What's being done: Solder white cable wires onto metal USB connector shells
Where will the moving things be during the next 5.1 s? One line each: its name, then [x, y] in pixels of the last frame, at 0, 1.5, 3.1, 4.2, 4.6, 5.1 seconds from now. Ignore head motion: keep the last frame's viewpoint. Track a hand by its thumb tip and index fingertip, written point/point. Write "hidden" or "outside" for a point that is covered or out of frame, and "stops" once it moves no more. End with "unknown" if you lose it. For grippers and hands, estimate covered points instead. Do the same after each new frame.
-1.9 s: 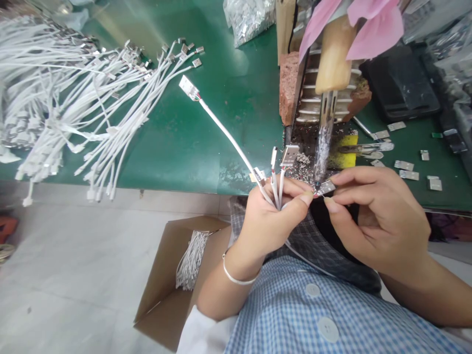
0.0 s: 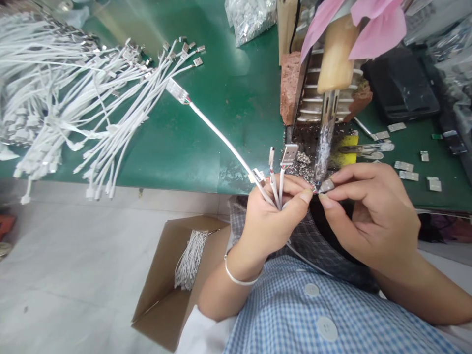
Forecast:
bunch of white cables with metal USB connectors: [274, 197] [274, 200] [177, 277] [275, 262] [269, 258] [272, 258]
left hand: [311, 192]/[309, 202] [311, 193]/[309, 203] [217, 258]/[217, 268] [308, 261]/[309, 256] [308, 254]/[313, 255] [308, 256]/[314, 258]
right hand: [325, 198]/[330, 202] [328, 199]/[330, 204] [368, 267]/[377, 280] [328, 255]/[321, 254] [331, 240]/[321, 235] [319, 246]/[322, 260]

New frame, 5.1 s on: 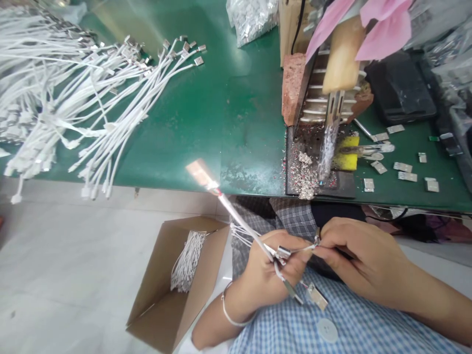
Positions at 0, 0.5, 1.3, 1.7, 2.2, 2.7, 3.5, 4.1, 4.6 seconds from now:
bunch of white cables with metal USB connectors: [274, 258] [281, 268] [268, 251] [274, 245] [274, 226] [271, 209] [271, 207] [272, 208] [274, 212]
left hand: [310, 255]/[316, 258] [311, 259]/[319, 260] [304, 242]/[311, 249] [312, 239]/[313, 246] [308, 220]/[312, 228] [310, 204]/[310, 213] [309, 198]/[310, 210] [308, 201]/[307, 218] [311, 201]/[311, 214]
right hand: [321, 246]/[324, 259] [325, 257]/[338, 265] [352, 234]/[355, 241] [340, 235]/[345, 242] [334, 218]/[341, 225] [332, 202]/[341, 211] [329, 197]/[339, 208] [326, 201]/[334, 210] [327, 196]/[337, 206]

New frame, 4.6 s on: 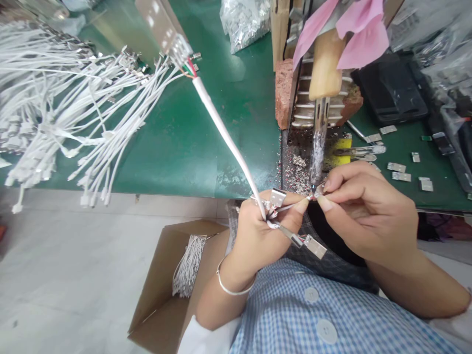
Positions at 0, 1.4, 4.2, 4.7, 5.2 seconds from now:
bunch of white cables with metal USB connectors: [268, 216] [268, 247] [275, 236] [280, 220] [279, 217]
left hand: [305, 205]/[305, 218] [302, 241]/[298, 252] [304, 223]/[299, 231] [309, 207]/[307, 215] [308, 201]/[307, 209]
right hand: [320, 199]/[330, 210] [331, 246]/[337, 259] [375, 196]/[376, 205] [333, 210]/[330, 218] [331, 204]/[334, 212]

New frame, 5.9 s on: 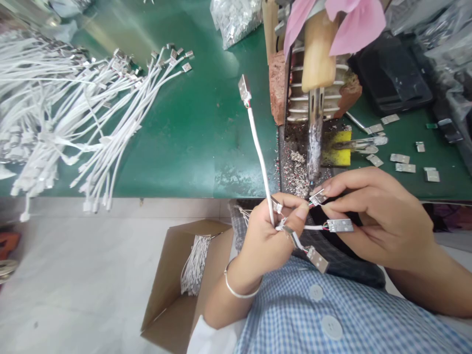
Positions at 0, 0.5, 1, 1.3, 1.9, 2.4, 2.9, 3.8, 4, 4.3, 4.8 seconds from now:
bunch of white cables with metal USB connectors: [277, 223] [274, 246] [270, 254] [275, 255] [308, 282] [301, 282] [282, 272] [277, 267] stops
left hand: [306, 206]/[305, 216] [305, 232]/[302, 240] [303, 241]/[299, 248] [309, 241]/[305, 249] [322, 286]/[311, 292] [327, 291]/[312, 295] [312, 277]/[313, 279] [312, 268]/[315, 263] [310, 266]/[313, 267] [312, 270]/[314, 265] [314, 264]/[313, 259]
right hand: [331, 212]/[332, 220] [358, 219]/[360, 232] [368, 225]/[373, 239] [339, 230]/[337, 235] [323, 269]/[303, 274] [344, 276]/[332, 284] [341, 274]/[335, 284] [328, 255]/[324, 259] [328, 255]/[322, 260] [338, 263]/[337, 267] [318, 257]/[324, 264]

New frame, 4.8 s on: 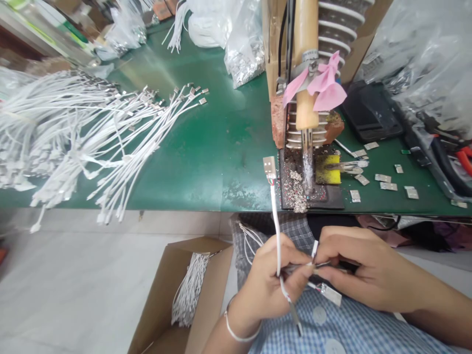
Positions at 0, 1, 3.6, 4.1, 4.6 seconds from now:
bunch of white cables with metal USB connectors: [282, 274] [280, 278] [130, 327] [142, 320] [221, 313]
left hand: [314, 272]/[313, 267] [313, 278]/[317, 276] [133, 305]/[122, 307] [156, 298]/[151, 299] [230, 312]/[240, 314]
right hand: [318, 265]/[323, 272] [320, 266]/[336, 275] unknown

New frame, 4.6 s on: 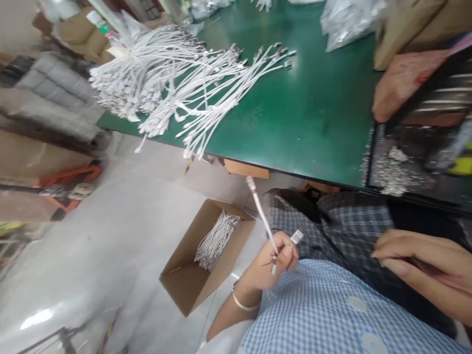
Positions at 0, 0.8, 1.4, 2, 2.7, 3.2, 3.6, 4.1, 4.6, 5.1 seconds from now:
bunch of white cables with metal USB connectors: [275, 250] [409, 277] [399, 255] [365, 228] [363, 224] [370, 205] [372, 195] [375, 192] [375, 191] [376, 195]
left hand: [290, 250]/[289, 259] [389, 292]/[385, 301] [408, 263]/[385, 260] [377, 239]/[355, 243] [360, 227]/[357, 239] [372, 211]/[371, 219] [374, 200]/[379, 206] [376, 196]/[387, 199] [377, 195]/[388, 198] [376, 200]/[387, 202]

